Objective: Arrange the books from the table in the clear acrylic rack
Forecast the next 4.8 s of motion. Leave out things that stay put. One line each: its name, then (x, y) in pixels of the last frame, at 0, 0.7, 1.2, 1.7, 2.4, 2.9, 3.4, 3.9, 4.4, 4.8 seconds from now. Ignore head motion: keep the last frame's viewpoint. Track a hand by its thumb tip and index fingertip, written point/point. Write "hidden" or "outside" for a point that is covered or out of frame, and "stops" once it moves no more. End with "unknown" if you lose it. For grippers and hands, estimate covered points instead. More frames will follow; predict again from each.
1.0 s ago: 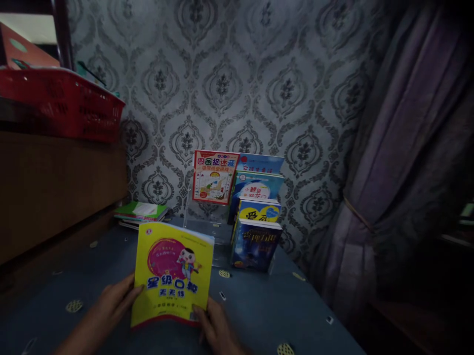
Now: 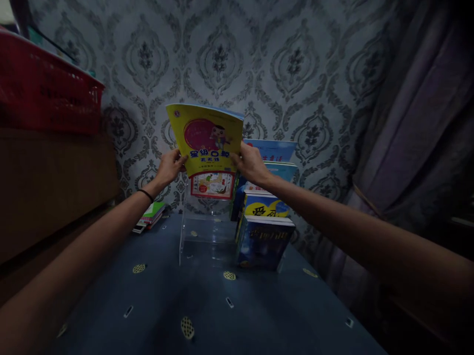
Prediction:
yellow workbook: (208, 143) (211, 152) (212, 166) (212, 168) (212, 168) (212, 168) (213, 167) (212, 167) (213, 168) (214, 164)
left hand: (190, 156)/(189, 155) (194, 166)/(193, 164) (195, 176)/(191, 170) (200, 170)/(200, 165) (200, 156)/(201, 160) (196, 155)/(201, 162) (193, 155)/(199, 160) (193, 155)/(200, 159) (194, 153)/(201, 157) (176, 156)/(185, 162)
right hand: (233, 155)/(223, 150) (237, 153)/(232, 150) (244, 145)/(239, 137) (236, 139)/(235, 132) (229, 138)/(231, 143) (232, 139)/(235, 145) (234, 140)/(238, 144) (233, 139)/(241, 144) (237, 115)/(233, 140) (249, 122)/(242, 134)

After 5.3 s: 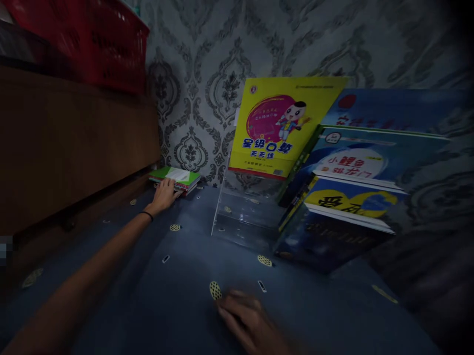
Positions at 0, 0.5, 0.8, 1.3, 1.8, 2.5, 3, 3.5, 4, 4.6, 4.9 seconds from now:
green picture puzzle book: (176, 177) (177, 176) (177, 178) (166, 211) (193, 292) (193, 295) (195, 294) (197, 288) (201, 288) (191, 260) (179, 262)
left hand: (180, 192)/(178, 183) (185, 194)/(186, 184) (181, 190)/(182, 188) (167, 230)/(174, 229) (200, 328)/(200, 311) (178, 268)/(180, 248) outside/(201, 307) (190, 325)/(191, 314) (191, 311)/(183, 314) (154, 249)/(155, 266) (148, 235)/(157, 240)
right hand: (221, 311)/(209, 316) (222, 295)/(220, 316) (224, 295)/(220, 317) (223, 291)/(220, 315) (200, 306)/(193, 280) (212, 298)/(218, 263) (212, 343)/(207, 301) (221, 341)/(206, 321) (228, 315)/(219, 303) (210, 288)/(202, 274) (197, 280)/(195, 277)

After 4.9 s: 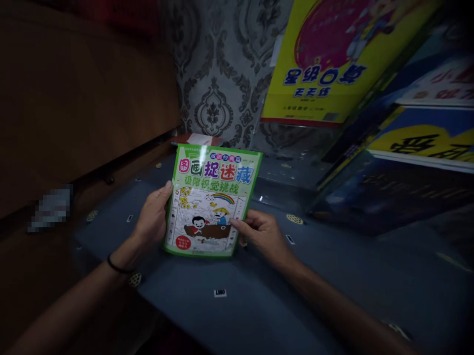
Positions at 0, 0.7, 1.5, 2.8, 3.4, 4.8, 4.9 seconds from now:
green picture puzzle book: (210, 202) (204, 240) (202, 239) (206, 238) (208, 235) (205, 230) (206, 232)
left hand: (177, 180)/(186, 189) (191, 208)/(197, 203) (195, 199)/(202, 195) (215, 207)/(228, 205) (216, 244)/(233, 252) (192, 200)/(203, 198) (192, 200)/(203, 198)
right hand: (228, 220)/(224, 221) (234, 234)/(243, 250) (195, 212)/(197, 200) (249, 215)/(239, 208) (244, 220)/(233, 210) (163, 273)/(154, 260) (162, 281)/(153, 269)

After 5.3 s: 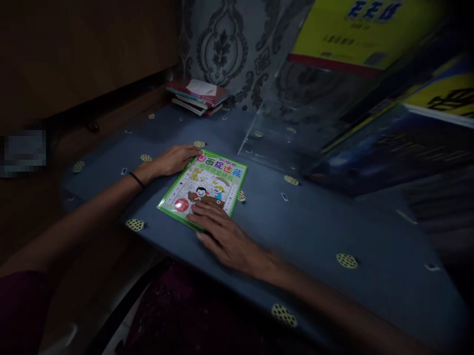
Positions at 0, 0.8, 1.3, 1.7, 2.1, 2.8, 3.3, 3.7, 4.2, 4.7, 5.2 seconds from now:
green picture puzzle book: (207, 188) (207, 191) (208, 189) (206, 193) (205, 185) (205, 176) (208, 181) (219, 180) (218, 182) (217, 183) (209, 181)
left hand: (192, 158)/(204, 155) (228, 192)/(219, 190) (239, 202)/(221, 188) (234, 203)/(223, 191) (232, 199)/(231, 194) (192, 196)/(203, 197) (242, 196)/(239, 193) (247, 195)/(242, 196) (245, 194)/(240, 200) (246, 199)/(243, 200) (215, 184)/(217, 180)
right hand: (195, 236)/(182, 218) (245, 162)/(239, 157) (255, 161)/(253, 169) (236, 177)/(236, 189) (240, 183)/(236, 196) (257, 179)/(251, 183) (257, 185)/(255, 188) (264, 195)/(254, 185) (261, 196)/(252, 189) (264, 196)/(253, 189) (255, 212)/(244, 213)

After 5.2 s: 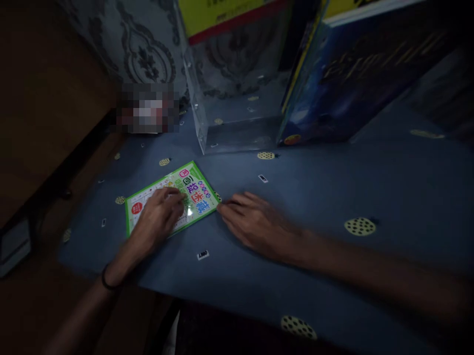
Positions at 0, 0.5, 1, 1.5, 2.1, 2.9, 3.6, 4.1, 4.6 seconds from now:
green picture puzzle book: (170, 204) (167, 203) (163, 203) (164, 201) (161, 208) (155, 214) (160, 214) (169, 205) (166, 202)
left hand: (180, 204)/(185, 196) (146, 215)/(147, 204) (176, 254)/(173, 230) (162, 245)/(166, 247) (157, 243)/(162, 244) (135, 232)/(142, 221) (141, 202)/(140, 206) (153, 184)/(154, 186) (150, 186)/(150, 189)
right hand: (226, 216)/(220, 220) (203, 185)/(200, 177) (200, 186)/(196, 178) (176, 236)/(170, 233) (180, 235)/(169, 231) (172, 266)/(167, 258) (183, 254)/(189, 258) (184, 253)/(190, 255) (181, 253)/(186, 252)

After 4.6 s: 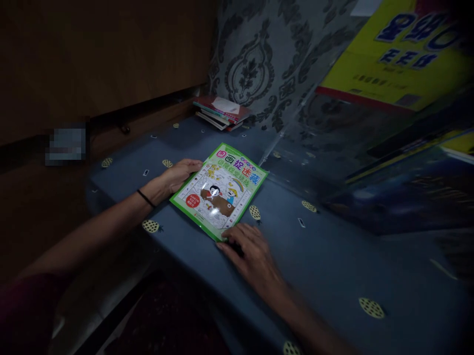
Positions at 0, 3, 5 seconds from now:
green picture puzzle book: (221, 190) (225, 186) outside
left hand: (206, 167)/(206, 169) (216, 153)/(219, 161) outside
right hand: (219, 240)/(221, 242) (242, 238)/(237, 208) unknown

